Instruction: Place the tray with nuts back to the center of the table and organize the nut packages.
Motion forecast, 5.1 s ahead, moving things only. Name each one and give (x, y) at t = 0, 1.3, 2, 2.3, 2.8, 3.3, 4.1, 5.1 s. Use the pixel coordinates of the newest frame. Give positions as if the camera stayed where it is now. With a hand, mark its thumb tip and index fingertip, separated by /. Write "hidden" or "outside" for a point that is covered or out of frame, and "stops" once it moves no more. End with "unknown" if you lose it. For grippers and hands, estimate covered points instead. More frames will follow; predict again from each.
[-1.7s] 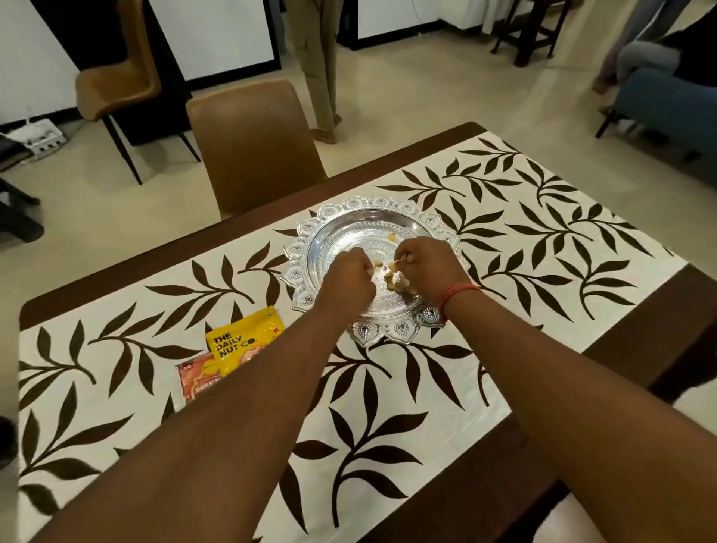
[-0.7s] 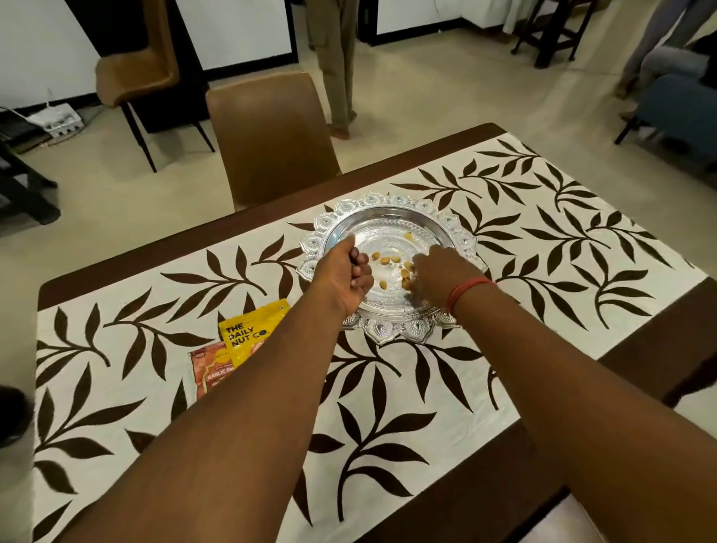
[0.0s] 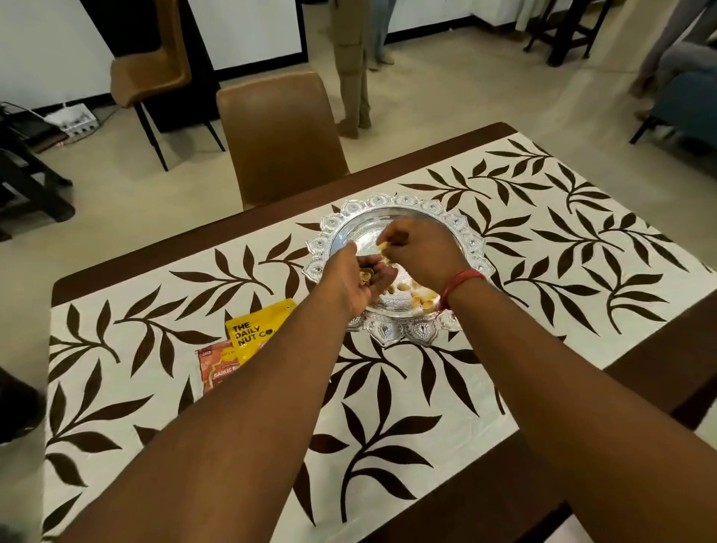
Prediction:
handful of loose nuts: (365, 277) (353, 281) (345, 281) (347, 282) (348, 277) (332, 281) (334, 282) (325, 281)
left hand: (354, 244)/(379, 260) (341, 252)/(363, 266) (340, 260)/(350, 269) (341, 259)/(353, 270) (342, 254)/(359, 258) (329, 259)/(339, 266) (329, 261)/(342, 268) (325, 266)/(329, 271)
right hand: (389, 249)/(379, 245) (376, 260)/(372, 258) (393, 299)/(393, 292) (387, 297)/(389, 292) (366, 250)/(352, 245) (392, 312)/(379, 309) (386, 304)/(377, 301) (381, 317)/(385, 321)

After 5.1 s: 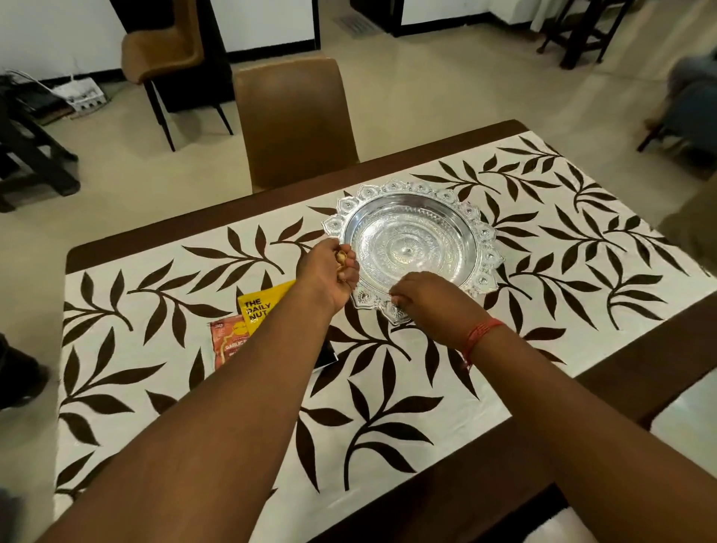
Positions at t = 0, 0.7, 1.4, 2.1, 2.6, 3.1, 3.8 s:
handful of loose nuts: (342, 259) (352, 263) (351, 274) (353, 273) (322, 299) outside outside
left hand: (342, 245)/(346, 249) (348, 240)/(365, 243) (352, 255)/(361, 257) (352, 255)/(361, 258) (325, 261)/(338, 263) (0, 413)/(7, 410) outside
right hand: (394, 297)/(396, 302) (376, 226)/(365, 222) (434, 276)/(424, 272) (422, 304)/(408, 298) (328, 278)/(307, 274) outside outside

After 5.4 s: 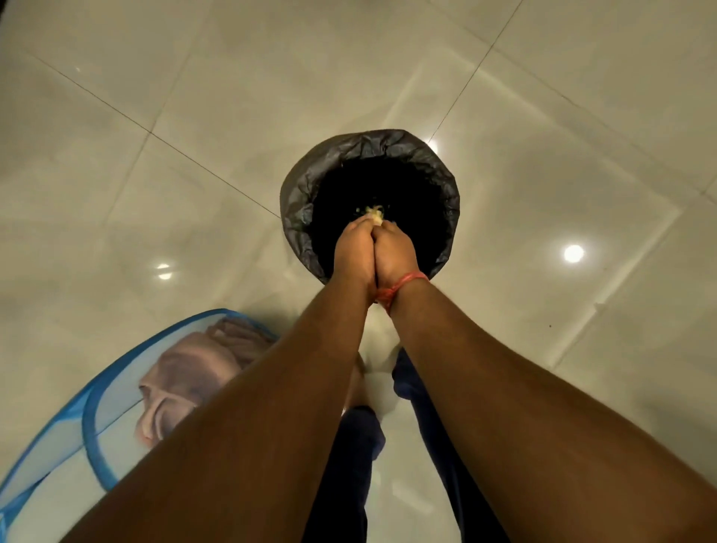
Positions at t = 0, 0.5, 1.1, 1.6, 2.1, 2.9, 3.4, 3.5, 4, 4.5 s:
handful of loose nuts: (374, 215) (391, 249) hidden hidden hidden hidden hidden hidden hidden hidden
left hand: (372, 227)/(385, 227) (384, 389)/(365, 344) unknown
right hand: (369, 240)/(361, 244) (409, 355)/(422, 338) unknown

